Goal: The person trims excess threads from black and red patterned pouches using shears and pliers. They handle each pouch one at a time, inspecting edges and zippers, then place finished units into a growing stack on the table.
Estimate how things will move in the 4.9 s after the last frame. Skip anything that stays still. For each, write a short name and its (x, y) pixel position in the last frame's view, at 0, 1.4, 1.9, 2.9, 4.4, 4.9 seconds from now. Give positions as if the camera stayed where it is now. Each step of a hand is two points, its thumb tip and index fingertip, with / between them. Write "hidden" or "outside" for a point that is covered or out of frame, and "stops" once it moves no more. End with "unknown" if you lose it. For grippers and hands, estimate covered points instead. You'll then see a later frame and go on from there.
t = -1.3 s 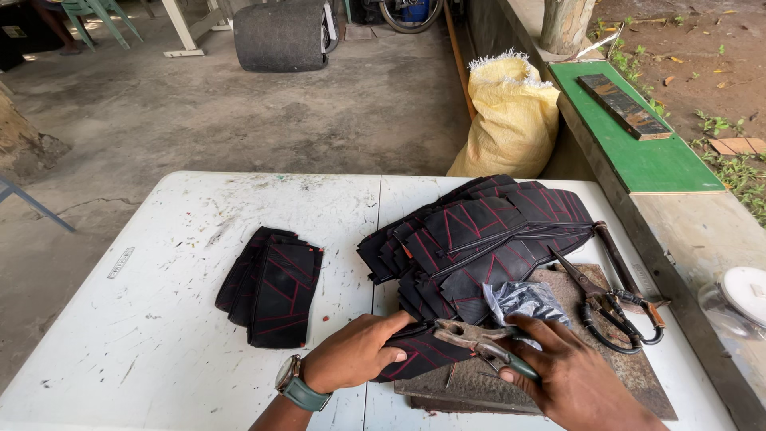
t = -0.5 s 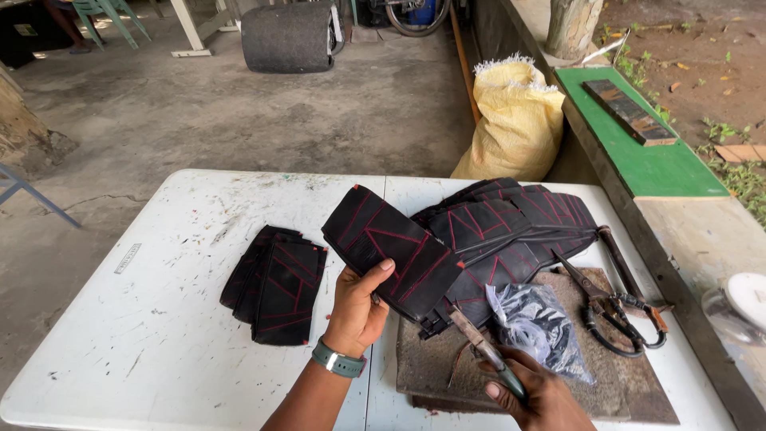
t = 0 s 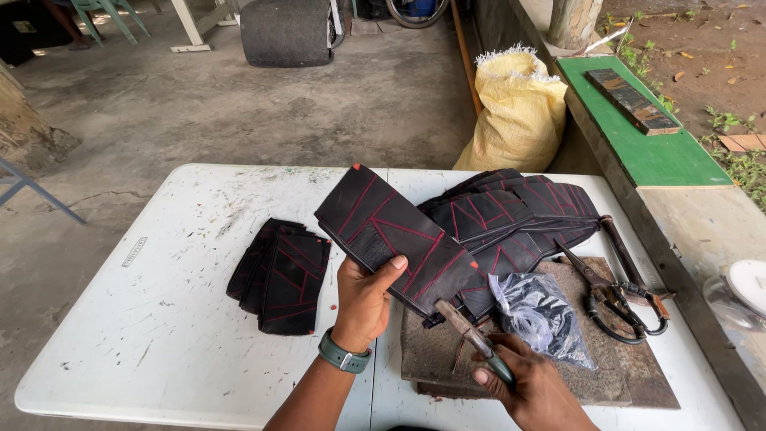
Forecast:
black pouch with red stitching: (395, 243) (372, 241) (402, 270) (446, 311) (441, 322) (446, 329)
green-handled pliers: (474, 339) (477, 347) (502, 348) stops
large black-handled shears: (607, 295) (607, 295) (603, 291) (532, 286) (530, 339) (529, 343)
left hand: (402, 263)/(396, 243) (369, 260)/(364, 241) (399, 281)/(398, 265) (445, 318)/(447, 300) (446, 319)/(439, 311) (446, 328)/(443, 317)
right hand: (476, 373)/(483, 358) (476, 382)/(485, 355) (633, 311)/(629, 298) (473, 313)/(494, 308) (538, 363)/(564, 335) (549, 373)/(559, 337)

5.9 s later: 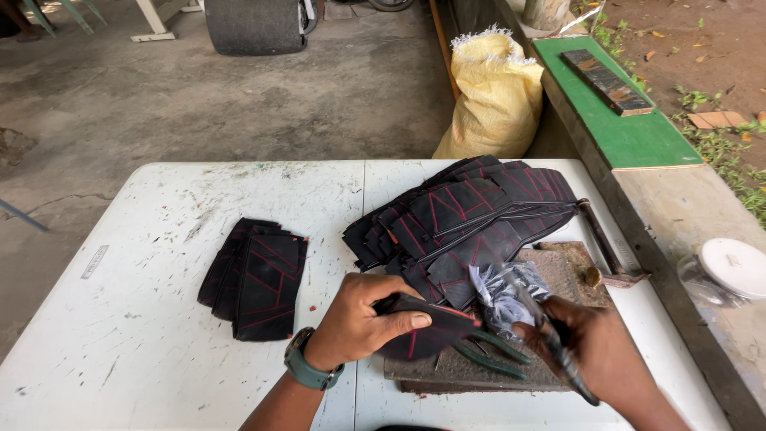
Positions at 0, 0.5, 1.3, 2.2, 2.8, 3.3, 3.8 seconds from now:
black pouch with red stitching: (427, 330) (413, 272) (436, 329) (430, 340) (432, 290) (415, 339) (415, 326)
large black-handled shears: (541, 323) (530, 289) (553, 277) (549, 279) (532, 276) stops
left hand: (433, 326)/(424, 313) (392, 279)/(374, 228) (427, 332)/(429, 307) (436, 302)/(433, 302) (419, 297)/(417, 287) (424, 303)/(424, 298) (421, 307)/(422, 300)
right hand: (525, 332)/(537, 330) (464, 322)/(483, 307) (480, 297)/(499, 286) (477, 304)/(497, 294) (494, 298)/(488, 306) (468, 301)/(484, 291) (466, 304)/(485, 288)

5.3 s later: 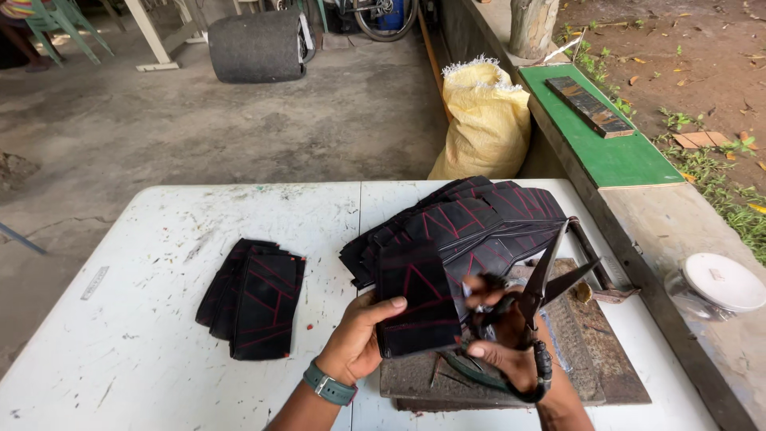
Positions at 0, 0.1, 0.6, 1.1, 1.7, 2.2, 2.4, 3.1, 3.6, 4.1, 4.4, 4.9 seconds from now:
black pouch with red stitching: (416, 299) (428, 307) (441, 346) (430, 343) (428, 379) (419, 388) (419, 391) (423, 398) (422, 394) (425, 322) (422, 334) (441, 299)
large black-handled shears: (528, 305) (519, 295) (504, 273) (472, 294) (488, 398) (478, 402) (479, 405) (483, 399) (480, 391) (578, 342) (555, 317) (543, 298)
left hand: (402, 301)/(414, 289) (407, 307)/(421, 299) (373, 302)/(391, 303) (412, 311)/(406, 299) (420, 324)/(410, 322) (429, 332)/(425, 327) (430, 335)/(421, 332) (437, 348)/(425, 348) (437, 347)/(436, 341) (386, 287)/(389, 285) (370, 288)/(372, 291) (421, 349)/(423, 349)
right hand: (471, 346)/(482, 304) (466, 339)/(481, 296) (456, 310)/(479, 295) (433, 323)/(451, 304) (479, 374)/(471, 372) (480, 410)/(472, 384) (482, 411)/(474, 390) (473, 401)/(471, 378) (479, 409)/(473, 384) (527, 366)/(533, 356) (497, 342)/(510, 331) (507, 319)/(508, 307)

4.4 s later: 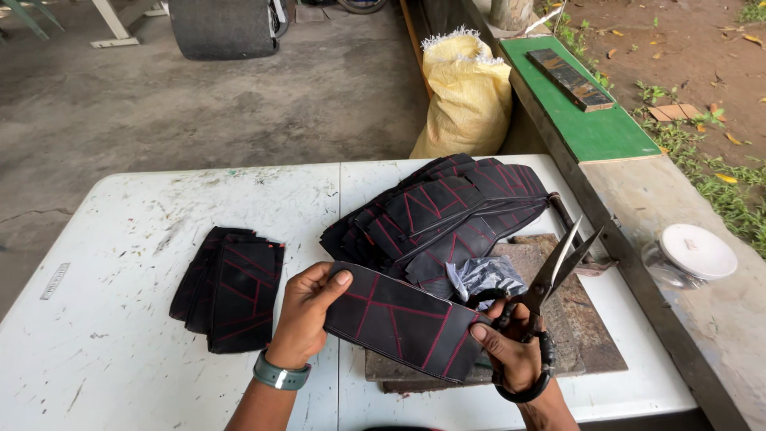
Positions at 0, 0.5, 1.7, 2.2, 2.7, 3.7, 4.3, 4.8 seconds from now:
black pouch with red stitching: (403, 321) (422, 286) (419, 334) (408, 326) (411, 322) (409, 334) (414, 338) (432, 275)
large black-handled shears: (535, 299) (525, 280) (530, 279) (503, 315) (491, 336) (494, 341) (493, 334) (507, 253)
left hand: (348, 275)/(351, 278) (401, 339)/(403, 339) (415, 304)/(412, 304) (397, 319)/(397, 313) (401, 325)/(399, 314) (400, 333)/(400, 320) (409, 328)/(404, 318) (435, 338)/(423, 271)
right hand: (478, 325)/(491, 314) (488, 303)/(489, 291) (463, 299)/(481, 288) (500, 339)/(513, 309) (515, 360)/(523, 322) (536, 364)/(528, 338) (511, 342)/(517, 322) (467, 301)/(468, 273)

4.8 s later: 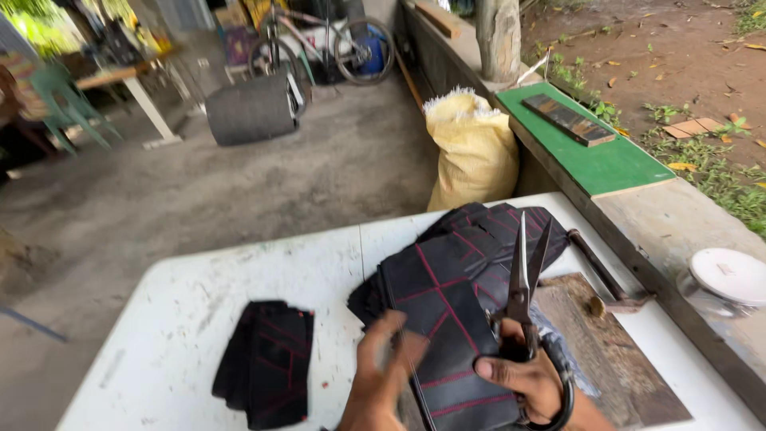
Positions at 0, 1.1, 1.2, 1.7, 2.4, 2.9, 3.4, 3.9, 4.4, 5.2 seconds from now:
black pouch with red stitching: (445, 335) (441, 359) (432, 340) (458, 336) (423, 377) (419, 401) (362, 398) (267, 379) (273, 374) (273, 374)
large black-handled shears: (519, 305) (532, 291) (538, 287) (527, 300) (520, 290) (496, 288) (537, 286) (631, 340) (614, 365) (620, 370)
strip of black pouch panels joined by a zipper: hidden hidden hidden hidden hidden hidden hidden hidden (424, 267) (439, 274)
left hand: (448, 410)/(425, 340) (415, 353)/(406, 338) (399, 353)/(398, 340) (412, 361)/(407, 324) (412, 384)/(418, 357) (422, 402)/(426, 373) (367, 386)/(366, 359) (313, 392)/(292, 355) (436, 290)/(407, 262) (413, 276)/(401, 269)
right hand: (484, 361)/(483, 329) (486, 330)/(498, 316) (500, 327)/(498, 316) (487, 344)/(504, 336) (473, 335)/(486, 325) (452, 331)/(461, 317) (493, 321)/(504, 312) (629, 371)/(649, 366) (629, 387)/(641, 362) (639, 393)/(647, 372)

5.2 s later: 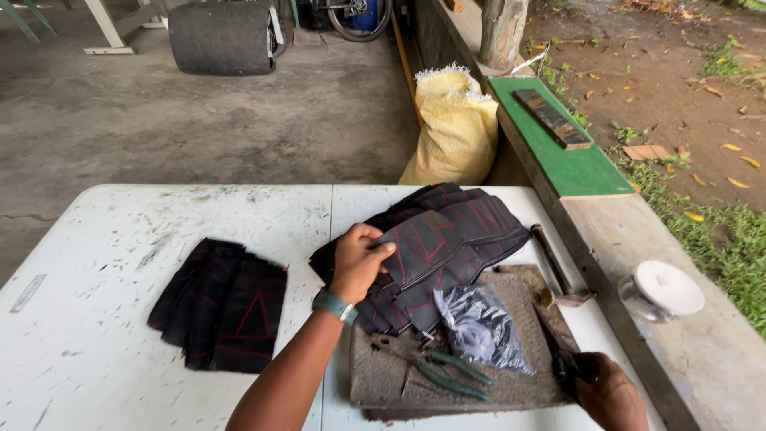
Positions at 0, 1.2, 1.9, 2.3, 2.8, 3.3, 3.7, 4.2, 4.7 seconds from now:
large black-handled shears: (561, 353) (571, 374) stops
strip of black pouch panels joined by a zipper: (419, 247) (369, 323) (380, 336) (377, 348) (367, 328) (386, 288) (407, 354) (388, 373) (389, 378)
small black zipper slider: hidden hidden hidden hidden hidden hidden (479, 339) (400, 339) (401, 347)
left hand: (393, 245)/(382, 236) (370, 375)/(369, 364) (393, 290)/(370, 248) (382, 260)/(371, 256) (366, 230)/(351, 223) (381, 253)/(394, 218) (409, 349)/(409, 349) (382, 346)/(378, 344) (390, 362)/(384, 361)
right hand: (574, 374)/(584, 357) (555, 392)/(567, 380) (484, 349)/(476, 342) (485, 335)/(472, 329) (487, 340)/(490, 344) (505, 319)/(508, 314) (476, 346)/(474, 331) (414, 340)/(418, 320) (415, 345)/(422, 312)

